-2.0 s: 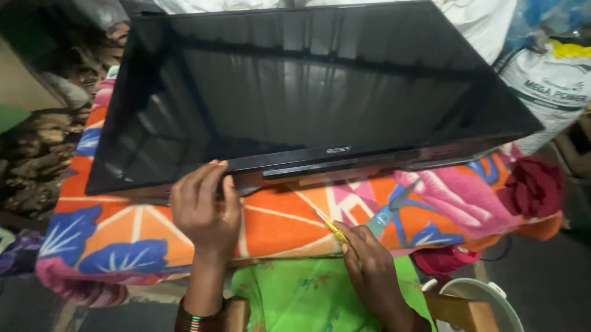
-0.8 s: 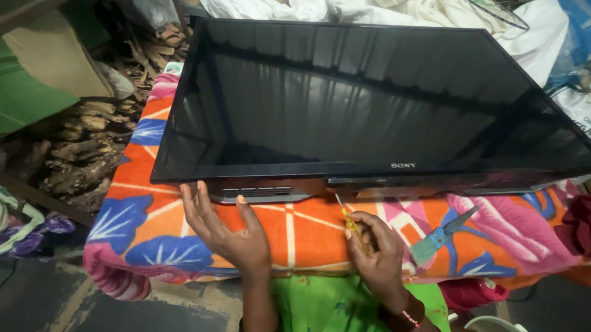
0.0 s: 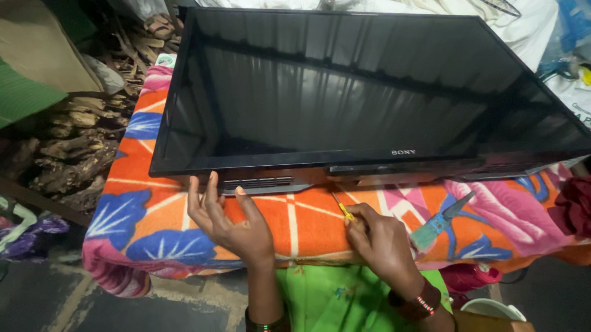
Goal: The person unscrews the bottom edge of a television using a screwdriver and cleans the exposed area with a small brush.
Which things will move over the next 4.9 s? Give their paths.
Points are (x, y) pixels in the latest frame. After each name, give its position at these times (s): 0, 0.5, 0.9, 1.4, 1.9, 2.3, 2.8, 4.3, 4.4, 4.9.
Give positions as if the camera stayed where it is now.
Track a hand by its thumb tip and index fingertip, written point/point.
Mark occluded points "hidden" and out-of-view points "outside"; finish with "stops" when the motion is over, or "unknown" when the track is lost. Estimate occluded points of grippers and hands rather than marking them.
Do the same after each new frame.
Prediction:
yellow screwdriver: (347, 214) (345, 206) (339, 199) (353, 210) stops
left hand: (236, 190)/(214, 174) (237, 190)/(215, 173) (238, 191)/(215, 173) (237, 190)/(216, 173) (237, 189)/(216, 173) (237, 189)/(216, 173) (237, 189)/(215, 173) (281, 185)/(270, 160) stops
right hand: (349, 224)/(351, 209) (346, 213)/(349, 202) (337, 203)/(345, 197) (360, 223)/(355, 205) (355, 219)/(358, 202) (356, 218)/(358, 200) (354, 216)/(358, 203) (361, 206)/(347, 208) (356, 208)/(339, 205) (350, 212)/(341, 198)

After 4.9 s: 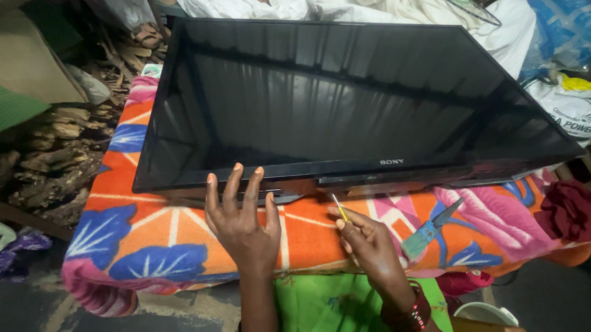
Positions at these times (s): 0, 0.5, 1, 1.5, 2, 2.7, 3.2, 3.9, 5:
yellow screwdriver: (347, 221) (347, 229) (343, 228) (342, 228) (343, 229) (343, 230) (342, 231) (339, 236) (332, 236)
left hand: (269, 197)/(259, 173) (269, 196)/(259, 172) (267, 198)/(259, 175) (268, 199)/(259, 176) (269, 197)/(260, 174) (267, 198)/(259, 174) (267, 197)/(259, 173) (287, 217)/(282, 206) (344, 253)/(322, 244)
right hand: (341, 224)/(331, 209) (346, 219)/(325, 213) (345, 218)/(325, 219) (347, 221)/(335, 221) (348, 220)/(328, 215) (342, 220)/(323, 209) (345, 221)/(326, 210) (340, 219)/(325, 211) (341, 223)/(324, 227)

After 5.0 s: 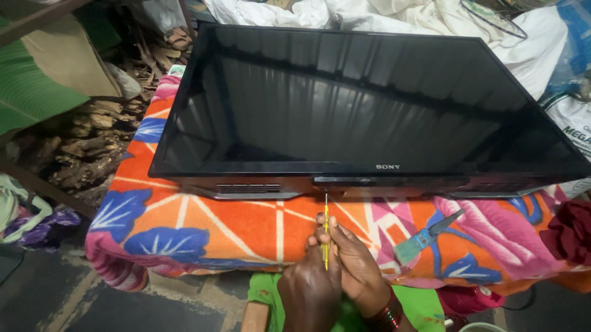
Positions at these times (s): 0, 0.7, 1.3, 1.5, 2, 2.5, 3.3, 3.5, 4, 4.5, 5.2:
left hand: (335, 248)/(317, 238) (320, 248)/(327, 273) (314, 250)/(328, 270) (315, 248)/(331, 260) (325, 257)/(341, 281) (328, 254)/(342, 278) (324, 252)/(341, 275) (323, 251)/(340, 274) (323, 249)/(340, 270) (321, 247)/(342, 273) (338, 254)/(327, 258)
right hand: (336, 220)/(320, 222) (331, 217)/(313, 219) (331, 225)/(317, 234) (328, 224)/(313, 238) (334, 230)/(315, 237) (334, 227)/(316, 235) (329, 229)/(314, 235) (329, 228)/(313, 235) (330, 226)/(315, 235) stops

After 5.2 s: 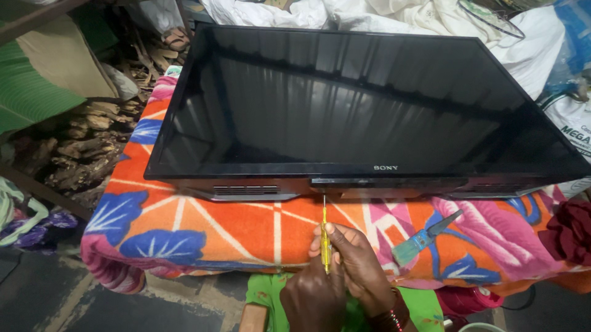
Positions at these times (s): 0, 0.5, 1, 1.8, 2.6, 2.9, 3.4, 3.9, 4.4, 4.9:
left hand: (335, 253)/(324, 258) (322, 252)/(335, 277) (307, 253)/(330, 275) (312, 252)/(332, 280) (315, 250)/(331, 275) (317, 248)/(338, 274) (312, 244)/(333, 270) (310, 248)/(337, 268) (317, 250)/(334, 269) (311, 249)/(334, 266)
right hand: (330, 226)/(315, 233) (328, 223)/(313, 230) (327, 226)/(312, 232) (329, 224)/(306, 234) (337, 220)/(307, 236) (330, 223)/(314, 233) (334, 218)/(308, 233) (331, 220)/(317, 235) (338, 219)/(312, 234) (334, 224)/(316, 246)

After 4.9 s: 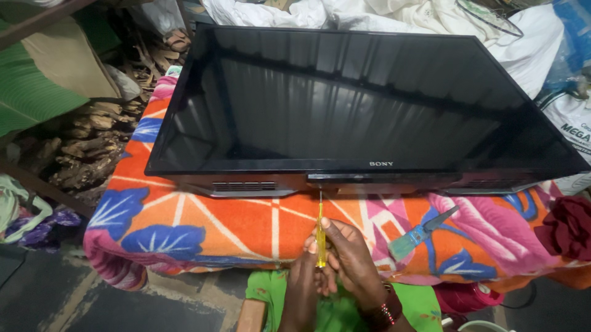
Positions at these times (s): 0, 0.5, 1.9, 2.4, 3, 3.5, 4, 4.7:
left hand: (309, 247)/(331, 264) (307, 246)/(329, 261) (310, 246)/(327, 268) (302, 243)/(327, 259) (306, 243)/(328, 263) (303, 243)/(332, 262) (296, 241)/(316, 252) (309, 242)/(328, 246)
right hand: (331, 222)/(313, 244) (333, 219)/(306, 229) (325, 220)/(311, 242) (329, 222)/(309, 232) (325, 221)/(308, 239) (328, 220)/(312, 233) (326, 220)/(305, 227) (329, 222)/(305, 223)

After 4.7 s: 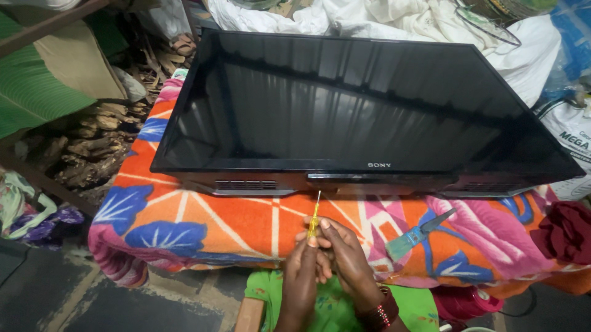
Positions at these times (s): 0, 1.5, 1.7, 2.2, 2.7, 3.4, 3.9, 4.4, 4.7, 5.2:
left hand: (309, 240)/(329, 244) (314, 250)/(302, 225) (317, 249)/(310, 233) (319, 252)/(311, 229) (315, 251)/(314, 232) (317, 251)/(310, 249) (324, 255)/(305, 238) (315, 254)/(312, 254) (322, 255)/(314, 247) (316, 252)/(311, 254)
right hand: (329, 221)/(306, 222) (317, 225)/(308, 222) (320, 224)/(311, 227) (323, 223)/(308, 222) stops

